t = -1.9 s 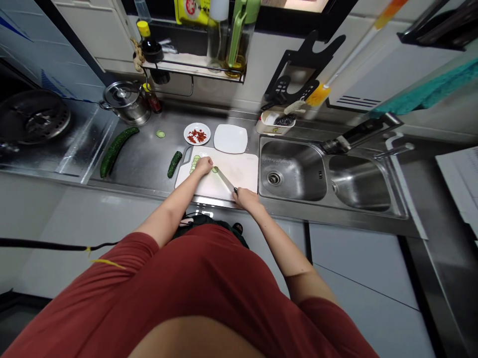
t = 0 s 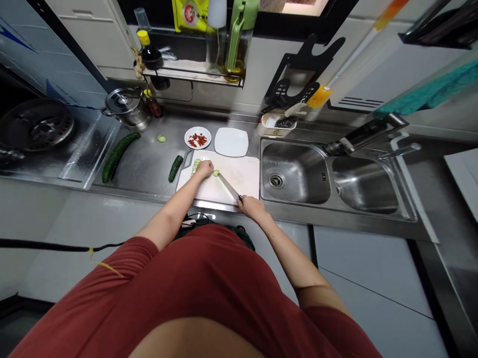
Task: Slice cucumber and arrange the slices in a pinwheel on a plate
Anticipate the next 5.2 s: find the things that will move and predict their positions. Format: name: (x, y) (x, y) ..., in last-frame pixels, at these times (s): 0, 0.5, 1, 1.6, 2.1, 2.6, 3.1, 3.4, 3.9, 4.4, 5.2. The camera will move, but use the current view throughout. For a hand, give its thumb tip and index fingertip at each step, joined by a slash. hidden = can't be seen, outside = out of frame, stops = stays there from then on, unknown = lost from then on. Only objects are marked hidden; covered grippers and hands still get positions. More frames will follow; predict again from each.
kitchen knife with black handle: (232, 189) (230, 187) (230, 189) (233, 195) (236, 196) (237, 195) (249, 187) (254, 184) (254, 182) (256, 178) (255, 176)
thin cucumber slice: (216, 173) (216, 173) (216, 172) (216, 173) (217, 173) (210, 180) (193, 181) (194, 181) (194, 182) hidden hidden
left hand: (213, 171)/(213, 169) (212, 171)/(213, 169) (211, 169)/(214, 169) (216, 174)/(216, 170) (216, 174)/(216, 170) (209, 179)/(207, 178) (191, 180)/(190, 179) (191, 181)/(191, 179) (190, 180)/(190, 179) (204, 171)/(204, 168) (217, 156)/(214, 152)
right hand: (238, 201)/(242, 202) (236, 199)/(239, 200) (236, 201)/(240, 202) (240, 207)/(245, 209) (240, 204)/(245, 208) (241, 203)/(246, 207) (250, 194)/(252, 197) (253, 189)/(256, 190) (255, 188)/(257, 191) (255, 188)/(262, 187) (246, 160)/(251, 158)

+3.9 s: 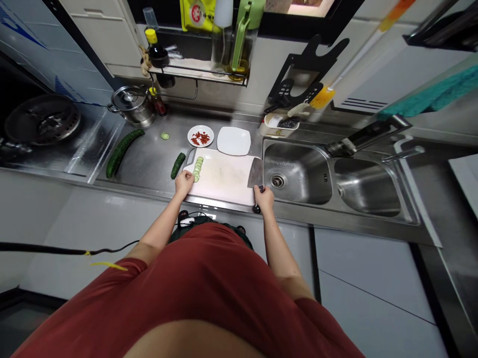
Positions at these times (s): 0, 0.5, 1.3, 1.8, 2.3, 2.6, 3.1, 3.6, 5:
kitchen knife with black handle: (256, 178) (258, 174) (261, 169) stops
white square plate: (234, 141) (234, 141) (234, 141) (234, 141) (235, 141) (234, 141) (228, 164) (225, 170) (225, 170)
left hand: (192, 177)/(192, 176) (206, 168)/(206, 166) (219, 154)/(217, 151) (220, 153)/(220, 154) (222, 150)/(221, 150) (219, 153)/(217, 153) (212, 176)/(208, 178) (210, 183)/(206, 184) (206, 182)/(204, 185)
right hand: (256, 186)/(259, 190) (257, 187)/(263, 186) (248, 158)/(253, 157) (241, 157)/(242, 155) (242, 154)/(243, 152) (243, 155)/(248, 153) (237, 180)/(244, 178) (234, 187)/(242, 184) (234, 190)/(240, 185)

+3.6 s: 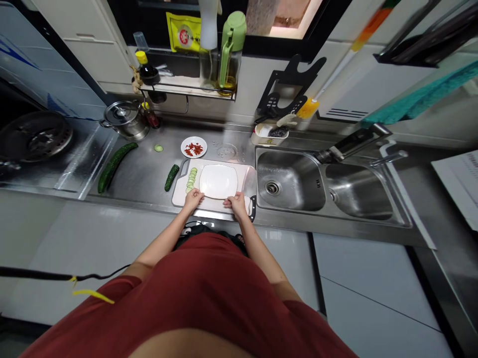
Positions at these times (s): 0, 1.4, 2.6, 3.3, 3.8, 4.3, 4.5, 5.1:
thin cucumber slice: (189, 187) (189, 187) (190, 190) (214, 173) (216, 173) (219, 171) (219, 169) (219, 166)
left hand: (205, 194)/(200, 195) (201, 193)/(198, 196) (189, 191)/(186, 191) (213, 171)/(210, 169) (215, 167)/(213, 164) (218, 164)/(219, 165) (219, 165)/(218, 162) (220, 167)/(217, 159)
right hand: (229, 197)/(236, 194) (229, 199)/(234, 195) (239, 201)/(244, 196) (228, 174)/(227, 171) (220, 168)/(219, 171) (224, 168)/(222, 170) stops

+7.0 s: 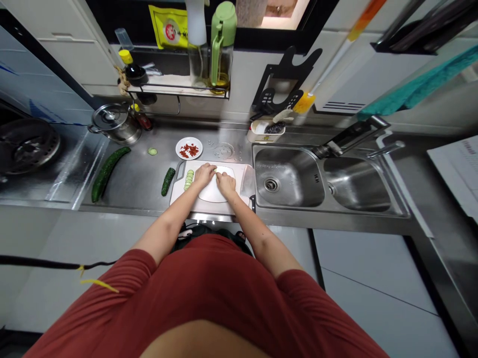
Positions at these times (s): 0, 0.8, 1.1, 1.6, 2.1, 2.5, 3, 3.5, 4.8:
thin cucumber slice: (187, 188) (187, 188) (187, 188) (187, 188) (187, 188) (187, 188) (186, 190) (184, 192) (212, 187)
left hand: (214, 172)/(217, 168) (215, 171)/(217, 166) (215, 171)/(217, 166) (214, 171)/(217, 165) (213, 173)/(216, 171) (208, 179)/(210, 176) (197, 190)/(199, 186) (187, 193)/(183, 191) (214, 189)/(211, 187)
right hand: (218, 177)/(217, 175) (218, 178)/(217, 174) (218, 177)/(217, 174) (218, 176)/(217, 174) (218, 176)/(217, 174) (219, 182)/(217, 179) (218, 191)/(215, 189) (219, 193)/(215, 191) (214, 188)/(214, 189)

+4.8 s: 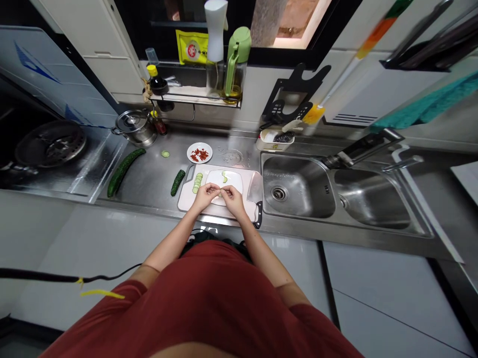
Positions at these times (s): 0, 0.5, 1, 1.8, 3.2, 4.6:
thin cucumber slice: (220, 190) (222, 182) (223, 183) (222, 179) stops
left hand: (222, 191)/(219, 189) (215, 179)/(219, 189) (221, 177)/(223, 181) (223, 180)/(218, 174) (220, 179)/(221, 176) (222, 182)/(226, 178)
right hand: (222, 190)/(221, 191) (225, 180)/(225, 181) (226, 181)/(225, 183) (224, 181)/(225, 184) (229, 177)/(228, 176) (229, 175)/(228, 174)

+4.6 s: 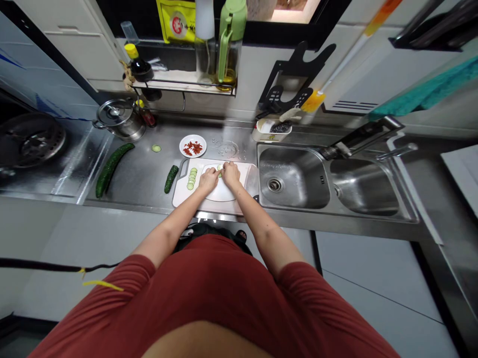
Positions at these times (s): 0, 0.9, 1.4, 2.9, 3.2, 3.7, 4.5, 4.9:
left hand: (217, 177)/(222, 172) (218, 176)/(220, 175) (217, 176)/(220, 175) (216, 177)/(220, 174) (216, 178)/(220, 174) (217, 178)/(220, 175) (194, 186)/(193, 182) (192, 190)/(188, 187)
right hand: (224, 169)/(223, 167) (225, 169)/(225, 168) (227, 169)/(226, 168) (227, 175)/(226, 173) (224, 177)/(222, 175) (224, 178)/(222, 175) (228, 196)/(226, 192) (228, 198)/(225, 194)

